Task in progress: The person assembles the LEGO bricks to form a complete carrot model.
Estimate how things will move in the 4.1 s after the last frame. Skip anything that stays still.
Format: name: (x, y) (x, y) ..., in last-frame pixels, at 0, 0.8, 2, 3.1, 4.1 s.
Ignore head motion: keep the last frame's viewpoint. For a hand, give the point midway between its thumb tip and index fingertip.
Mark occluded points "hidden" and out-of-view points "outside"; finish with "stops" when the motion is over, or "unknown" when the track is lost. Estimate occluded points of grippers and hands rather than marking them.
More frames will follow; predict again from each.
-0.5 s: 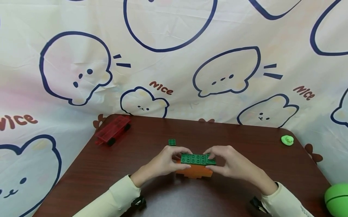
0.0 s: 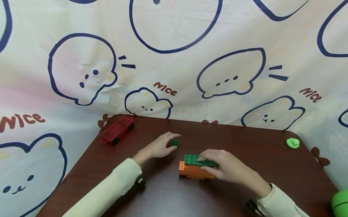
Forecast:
orange and green LEGO carrot model: (196, 168) (196, 168) (196, 168) (199, 168) (198, 154)
small green square LEGO brick: (175, 143) (180, 145) (184, 159) (185, 159) (185, 133)
left hand: (176, 143) (181, 147) (185, 163) (183, 172) (181, 152)
right hand: (196, 166) (194, 166) (194, 165) (206, 166) (208, 154)

